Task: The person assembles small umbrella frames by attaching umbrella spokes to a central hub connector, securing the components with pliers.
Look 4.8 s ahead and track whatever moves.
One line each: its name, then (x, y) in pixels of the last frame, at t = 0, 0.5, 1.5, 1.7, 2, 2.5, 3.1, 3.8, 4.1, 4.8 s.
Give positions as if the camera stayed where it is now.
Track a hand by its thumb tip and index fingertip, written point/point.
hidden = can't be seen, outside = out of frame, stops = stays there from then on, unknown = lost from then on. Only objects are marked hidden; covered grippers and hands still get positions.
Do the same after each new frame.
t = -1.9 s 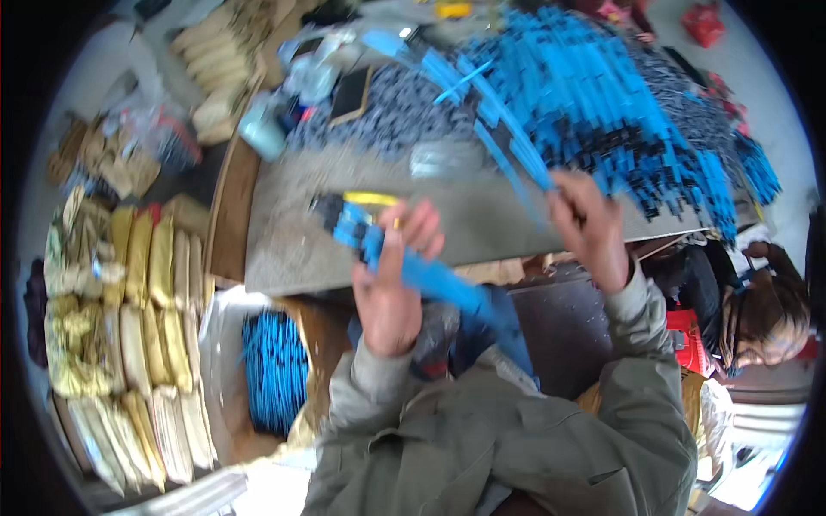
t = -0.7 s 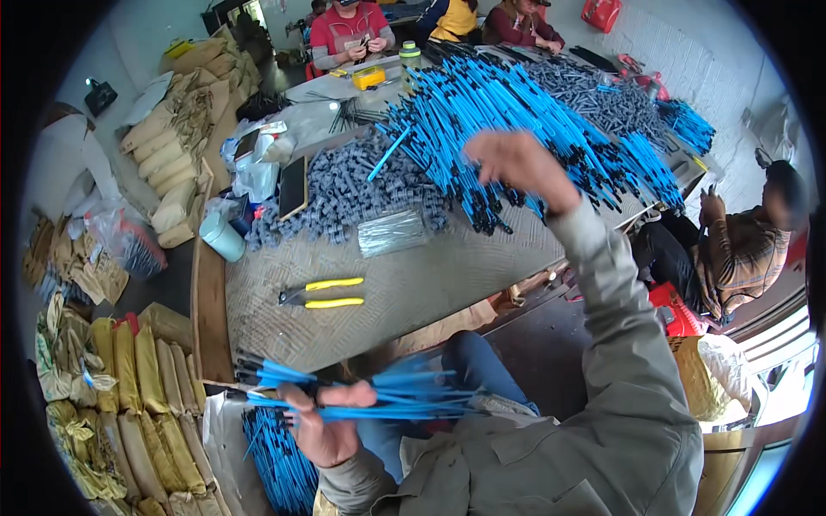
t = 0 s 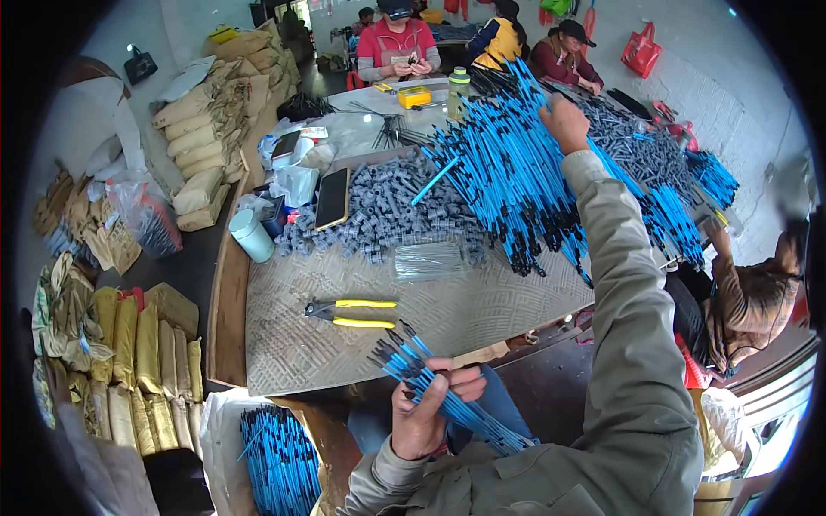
bundle of blue umbrella spokes: (445, 397) (454, 403) (418, 397) (422, 393) (418, 412) (390, 412) (437, 392) (410, 415) (384, 514) (442, 418)
blue umbrella spoke: (539, 97) (555, 86) (464, 325) (444, 370) (418, 399) hidden hidden hidden hidden hidden
blue umbrella spoke: hidden hidden hidden hidden hidden hidden (627, 159) (429, 398) hidden hidden
yellow-handled pliers: (348, 312) (348, 312) (348, 312) (348, 312) (348, 312) (348, 312) (348, 312) (348, 312) (346, 313) (529, 308)
left hand: (438, 377)/(442, 363) (445, 379)/(453, 367) (387, 377)/(397, 355) (398, 373)/(402, 358) (376, 383)/(378, 377) (347, 409)/(337, 385) (443, 381)/(448, 367) (398, 408)/(401, 395) outside/(392, 505) (464, 426)/(468, 414)
right hand: (540, 113)/(548, 113) (548, 99)/(547, 97) (498, 363)/(489, 343) (485, 394)/(474, 381) (482, 408)/(472, 401) (527, 133)/(538, 135) (635, 169)/(621, 159) (478, 415)/(475, 404) (359, 329)/(358, 293) (490, 385)/(484, 372)

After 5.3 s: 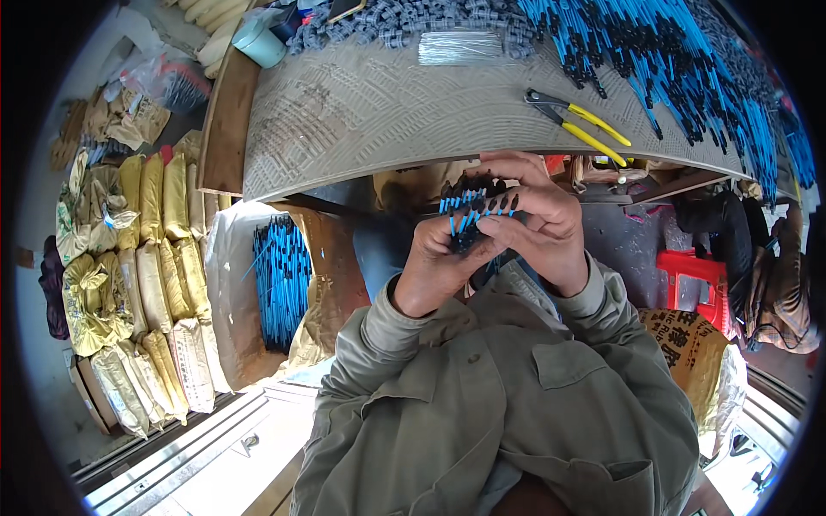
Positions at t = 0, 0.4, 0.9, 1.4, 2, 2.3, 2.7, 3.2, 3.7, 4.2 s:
bundle of blue umbrella spokes: (475, 222) (477, 218) (405, 187) (398, 323) (415, 158) (423, 149) (424, 157) (423, 148) stops
thin metal wire: hidden hidden hidden hidden hidden hidden hidden (456, 112) (445, 112) (432, 110)
left hand: (500, 244)/(503, 229) (506, 236)/(508, 216) (436, 134)/(449, 114) (470, 334)/(499, 273) (436, 175)/(438, 161) (435, 160)/(445, 148) (422, 157)/(439, 143) (427, 150)/(440, 130) (426, 154)/(436, 132) (422, 154)/(431, 131)
right hand: (482, 232)/(483, 215) (502, 211)/(474, 155) (469, 247)/(412, 246) (506, 255)/(422, 188) (460, 56)/(460, 56) (452, 50)/(455, 51) (450, 38)/(453, 39) (498, 133)/(471, 108) (494, 130)/(461, 106) (482, 129)/(451, 105)

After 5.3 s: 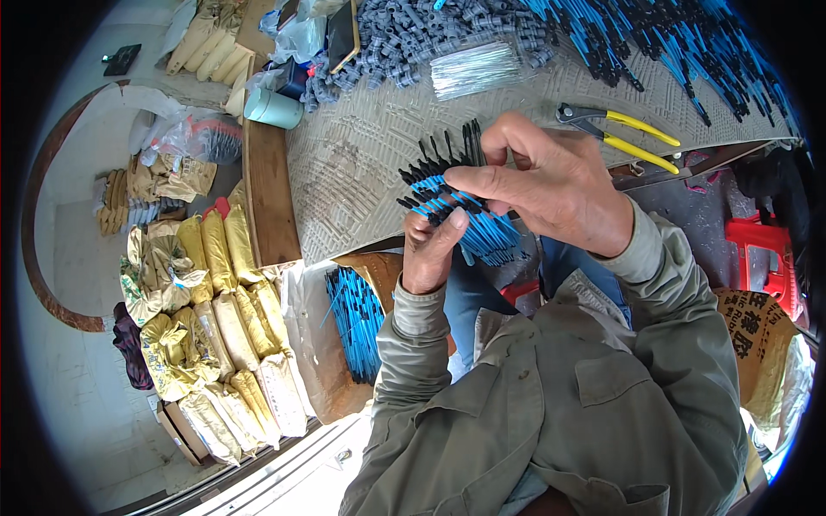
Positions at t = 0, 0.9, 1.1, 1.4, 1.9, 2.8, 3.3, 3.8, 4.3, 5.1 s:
left hand: (459, 219)/(464, 189) (462, 225)/(466, 196) (463, 222)/(464, 198) (469, 220)/(477, 197) (470, 225)/(478, 202) (487, 211)/(492, 198) (484, 208)/(488, 205) (481, 207)/(484, 201) (483, 209)/(487, 197) (482, 218)/(484, 197)
right hand: (503, 184)/(462, 176) (494, 191)/(470, 183) (485, 186)/(476, 177) (480, 185)/(481, 176) (486, 192)/(475, 180) (461, 51)/(468, 52) (478, 143)/(472, 129) (477, 140)/(473, 129) (466, 137)/(456, 123) (471, 154)/(464, 150)

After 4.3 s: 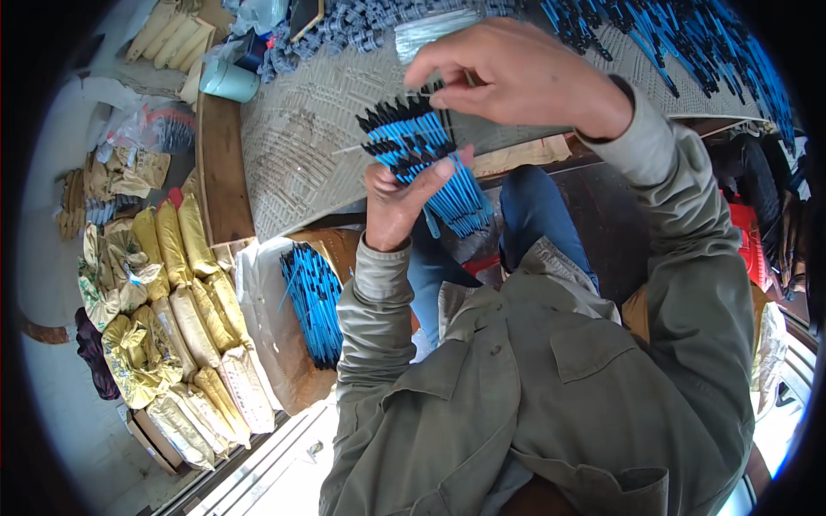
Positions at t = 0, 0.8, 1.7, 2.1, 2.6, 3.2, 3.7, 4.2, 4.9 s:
bundle of blue umbrella spokes: (426, 157) (424, 162) (418, 169) (418, 164) (420, 168) (419, 174) (415, 178) (414, 189) (422, 195)
thin metal wire: (394, 138) (401, 149) (400, 160) (400, 152) (402, 154) (407, 172) (408, 175) (400, 183) (405, 186)
thin metal wire: (427, 94) (423, 108) (409, 120) (403, 118) (403, 122) (396, 139) (389, 141) (383, 153) (383, 149)
left hand: (448, 168)/(452, 156) (447, 176)/(449, 156) (447, 184)/(452, 159) (449, 179)/(454, 156) (449, 181)/(455, 154) (455, 193)/(459, 164) (451, 195)/(450, 163) (448, 204)/(442, 160) (453, 204)/(449, 178)
right hand: (433, 89)/(423, 75) (438, 107)/(430, 104) (422, 129)/(409, 115) (422, 124)/(408, 115) (422, 117)/(405, 113) (413, 139)/(399, 130) (402, 141)/(385, 131) (388, 162)/(373, 149) (385, 149)/(384, 142)

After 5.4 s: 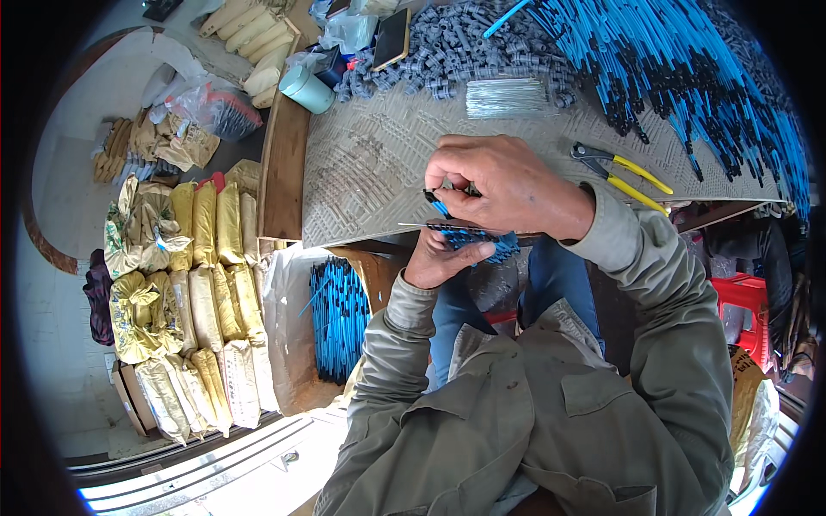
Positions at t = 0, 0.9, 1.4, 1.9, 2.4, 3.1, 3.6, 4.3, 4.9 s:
bundle of blue umbrella spokes: (467, 239) (481, 215) (485, 206) (487, 233) (490, 221) (488, 229) (491, 236) (491, 241) (494, 244)
thin metal wire: (453, 228) (473, 215) (484, 216) (483, 245) hidden hidden hidden (490, 238) (490, 246)
thin metal wire: (445, 190) (465, 184) hidden hidden hidden hidden hidden hidden hidden
left hand: (486, 249)/(485, 229) (496, 247)/(502, 211) (503, 251)/(514, 230) (510, 273)/(518, 257) (512, 261)/(521, 243) (508, 271)/(519, 251) (500, 280)/(519, 246) (426, 260)/(432, 235) (465, 276)/(494, 207)
right hand: (446, 193)/(447, 185) (502, 224)/(472, 189) (497, 219)/(461, 193) (490, 230)/(461, 198) (493, 217)/(465, 196) (491, 220)/(462, 189) (489, 210)/(463, 177) (486, 211)/(462, 178) (481, 189)/(461, 152)

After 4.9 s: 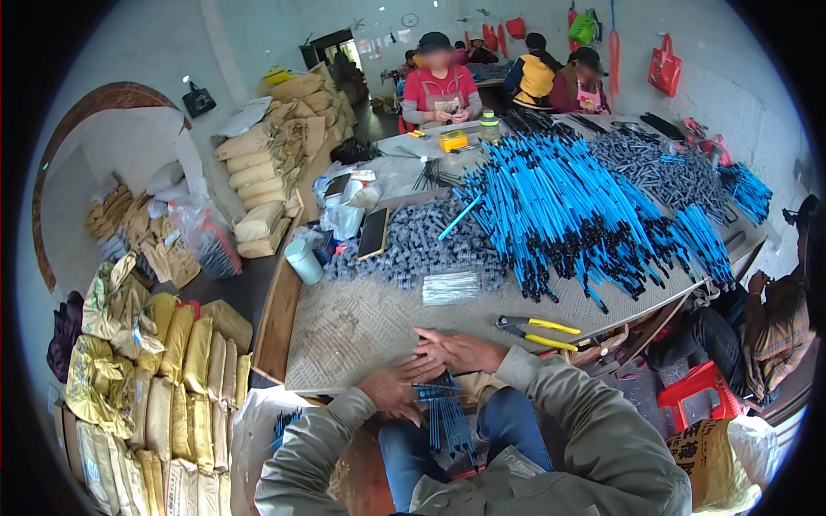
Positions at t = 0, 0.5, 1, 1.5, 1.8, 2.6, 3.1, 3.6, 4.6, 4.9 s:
left hand: (420, 423)/(442, 369) (427, 411)/(446, 364) (419, 406)/(447, 364) (415, 409)/(443, 367) (416, 404)/(443, 366) (416, 401)/(441, 368) (417, 399)/(447, 367) (424, 397)/(445, 368) (416, 399)/(446, 369) (415, 401)/(447, 367)

